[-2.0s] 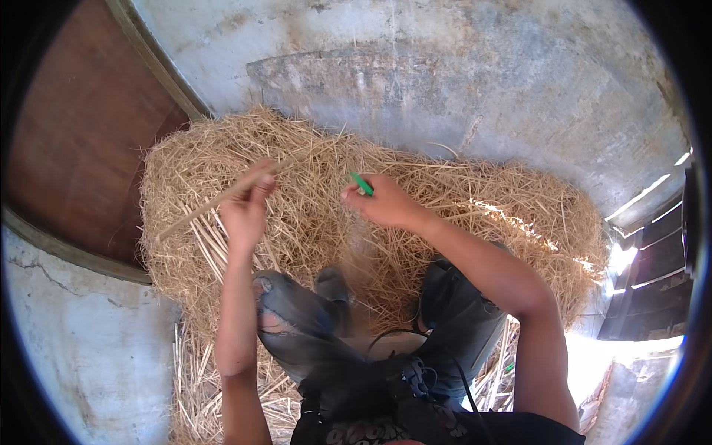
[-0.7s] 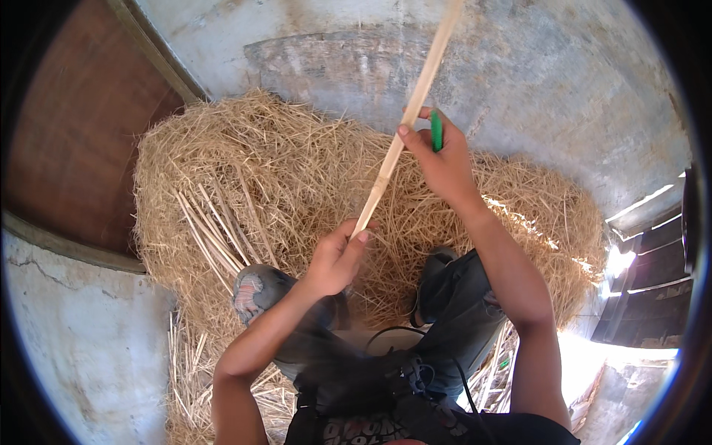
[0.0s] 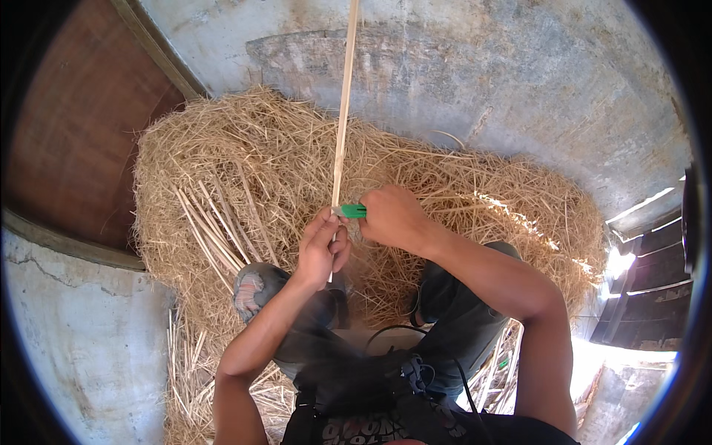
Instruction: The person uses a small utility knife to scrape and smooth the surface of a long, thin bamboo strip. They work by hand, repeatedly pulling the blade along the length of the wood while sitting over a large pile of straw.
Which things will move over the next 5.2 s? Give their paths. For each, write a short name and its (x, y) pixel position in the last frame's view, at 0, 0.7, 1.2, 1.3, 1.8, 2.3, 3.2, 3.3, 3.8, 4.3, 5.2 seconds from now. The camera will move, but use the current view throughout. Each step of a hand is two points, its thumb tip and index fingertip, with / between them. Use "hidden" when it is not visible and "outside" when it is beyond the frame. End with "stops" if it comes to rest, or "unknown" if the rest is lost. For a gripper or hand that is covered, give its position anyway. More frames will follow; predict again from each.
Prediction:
long thin bamboo strip: (344, 117) (330, 128) (322, 135) (330, 140) (319, 147) (299, 154) (330, 156) (332, 157) (332, 153) (330, 159) (335, 139)
green utility knife: (354, 210) (346, 176) (344, 193) (347, 191) (339, 184) (337, 194) (346, 190) (347, 188) (346, 195) (346, 187) (353, 182)
left hand: (332, 216)/(347, 222) (324, 208)/(337, 218) (325, 212)/(336, 219) (329, 217)/(339, 226) (326, 215)/(337, 223) (310, 208)/(320, 209) (336, 221)/(343, 220) (340, 223)/(347, 216) (335, 232)/(344, 221) (342, 240)/(349, 228) (335, 221)/(346, 219)
right hand: (370, 219)/(376, 216) (361, 175)/(369, 176) (361, 203)/(366, 200) (365, 196)/(370, 195) (354, 187)/(360, 186) (342, 206)/(355, 203) (365, 204)/(372, 201) (367, 203)/(372, 198) (365, 208)/(370, 203) (363, 187)/(369, 186) (374, 196)/(376, 192)

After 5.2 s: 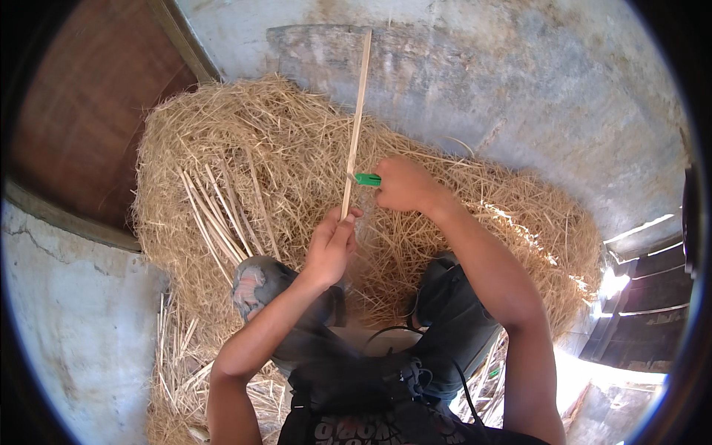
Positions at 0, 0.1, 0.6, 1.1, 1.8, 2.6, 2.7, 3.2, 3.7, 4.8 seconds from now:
long thin bamboo strip: (356, 133) (358, 133) (357, 126) (346, 117) (395, 124) (361, 117) (343, 115) (354, 121) (330, 150) (283, 158)
green utility knife: (368, 179) (370, 179) (377, 170) (394, 163) (390, 181) (399, 167) (392, 168) (368, 171) (347, 173) (378, 162)
left hand: (349, 216)/(359, 215) (350, 216)/(361, 216) (353, 211)/(369, 209) (353, 218)/(354, 210) (353, 233)/(362, 224) (342, 219)/(355, 221) (334, 205)/(350, 212) (353, 201)/(365, 208) (351, 226)/(356, 216) (310, 194)/(311, 200)
right hand: (388, 195)/(390, 191) (390, 193)/(395, 189) (390, 179)/(399, 178) (371, 181)/(380, 181) (374, 194)/(384, 189) (370, 184)/(371, 177) (378, 188)/(374, 176) (380, 184)/(390, 185) (366, 175)/(372, 174) (367, 158)/(356, 154)

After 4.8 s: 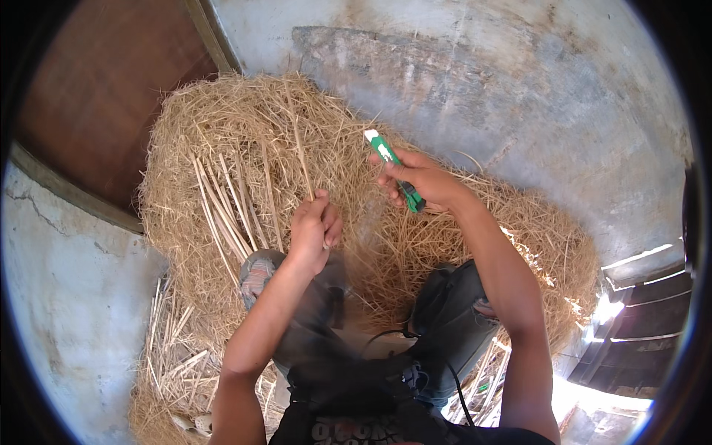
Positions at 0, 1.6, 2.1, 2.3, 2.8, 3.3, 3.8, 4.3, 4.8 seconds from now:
long thin bamboo strip: (303, 156) (348, 139) (337, 157) (334, 159) (333, 156) (345, 143) (328, 151) (329, 150) (326, 139)
green utility knife: (394, 169) (362, 178) (343, 176) (336, 175) (327, 173) (338, 164) (332, 173) (337, 167) (345, 166)
left hand: (325, 194)/(326, 199) (349, 200)/(363, 212) (350, 210)/(356, 216) (346, 216)/(350, 213) (335, 215)/(342, 208) (308, 200)/(319, 187) (332, 213)/(336, 204) (341, 224)/(345, 212) (338, 218)/(341, 206)
right hand: (385, 164)/(373, 159) (373, 193)/(384, 196) (362, 186)/(366, 187) (356, 176)/(360, 178) (347, 174)/(350, 177) (342, 195)/(345, 200) (349, 188)/(355, 184) (348, 179)/(354, 180) (364, 182)/(369, 184)

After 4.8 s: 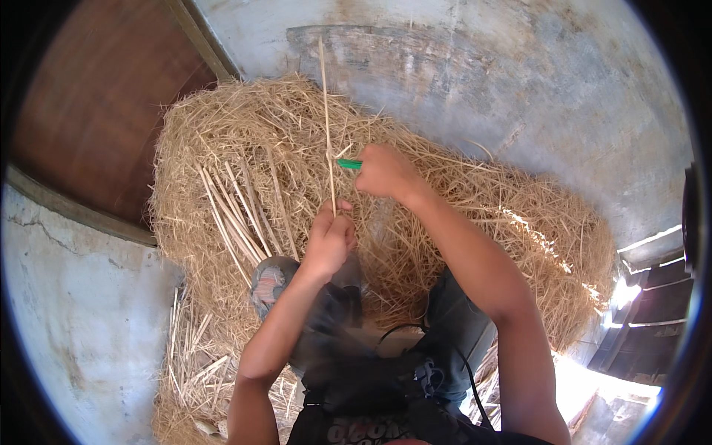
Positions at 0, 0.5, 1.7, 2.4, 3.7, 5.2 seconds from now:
long thin bamboo strip: (328, 139) (347, 142) (359, 232) (314, 172) (364, 166) (342, 189)
green utility knife: (350, 165) (360, 153) (417, 130) (459, 114) (410, 168) (359, 191)
left hand: (347, 219)/(350, 207) (353, 231)/(360, 219) (306, 377)/(315, 361) (294, 316)/(303, 310) (364, 240)/(372, 232) (344, 235)/(354, 234)
right hand: (371, 179)/(376, 181) (378, 159)/(382, 158) (435, 131)/(435, 133) (455, 133)/(458, 133) (386, 194)/(400, 192) (376, 192)/(382, 192)

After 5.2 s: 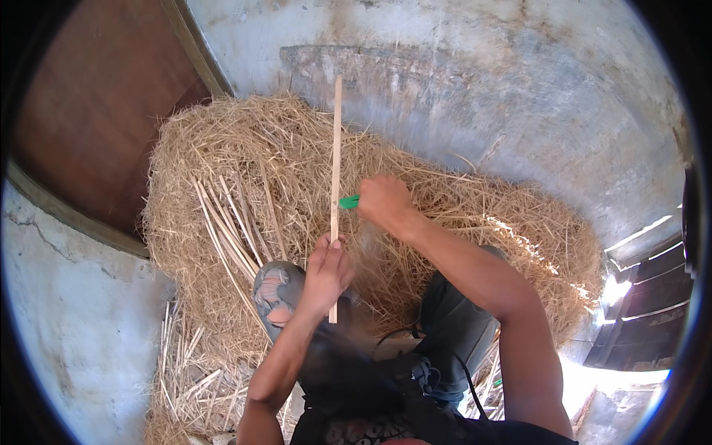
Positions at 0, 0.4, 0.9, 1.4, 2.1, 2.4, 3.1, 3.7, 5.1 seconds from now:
long thin bamboo strip: (335, 198) (348, 202) (371, 217) (325, 214) (343, 187) (353, 191) (348, 206) (394, 251) (332, 167)
green utility knife: (350, 201) (370, 154) (426, 120) (467, 127) (368, 214) (364, 218) (364, 189) (462, 129) (400, 187)
left hand: (338, 241)/(346, 239) (345, 268)/(352, 266) (323, 351)/(329, 343) (283, 358)/(289, 353) (338, 243)/(352, 253) (343, 248)/(360, 258) (344, 278)/(350, 284) (311, 367)/(311, 367) (346, 252)/(344, 252)
right hand: (366, 202)/(372, 201) (384, 160)/(389, 162) (439, 129)/(440, 131) (467, 146)/(472, 147) (382, 221)/(389, 218) (381, 224)/(384, 222) (384, 187)/(385, 191) (474, 139)/(473, 142) (420, 190)/(419, 183)

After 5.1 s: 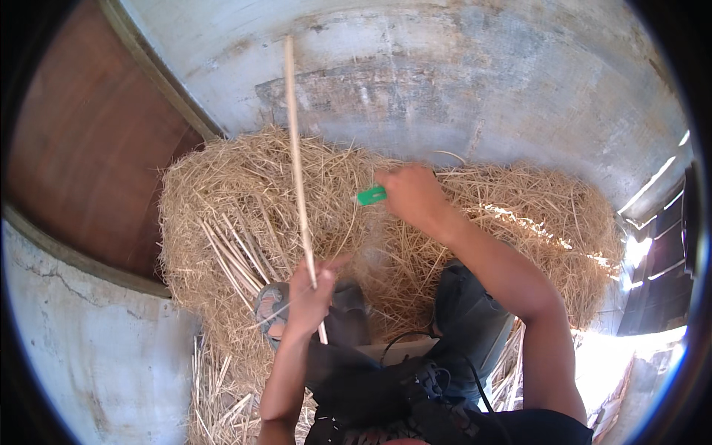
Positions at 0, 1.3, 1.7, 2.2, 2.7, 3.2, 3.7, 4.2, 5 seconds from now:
long thin bamboo strip: (299, 191) (345, 229) (139, 227) (335, 224) (344, 223) (345, 232) (345, 231) (378, 252) (301, 190)
green utility knife: (373, 196) (383, 186) (383, 191) (377, 203) (354, 235) (356, 224) (355, 214) (441, 140) (359, 225)
left hand: (325, 265)/(325, 266) (277, 314)/(333, 296) (147, 264)/(168, 225) (332, 279)/(335, 258) (343, 271)/(348, 252) (344, 281)/(352, 261) (343, 293)/(347, 273) (329, 358)/(331, 331) (319, 260)/(304, 240)
right hand: (393, 194)/(390, 188) (388, 195)/(369, 149) (389, 197)/(372, 169) (381, 211)/(391, 210) (374, 235)/(380, 235) (377, 224)/(381, 225) (375, 214)/(380, 215) (449, 154)/(453, 153) (358, 231)/(357, 227)

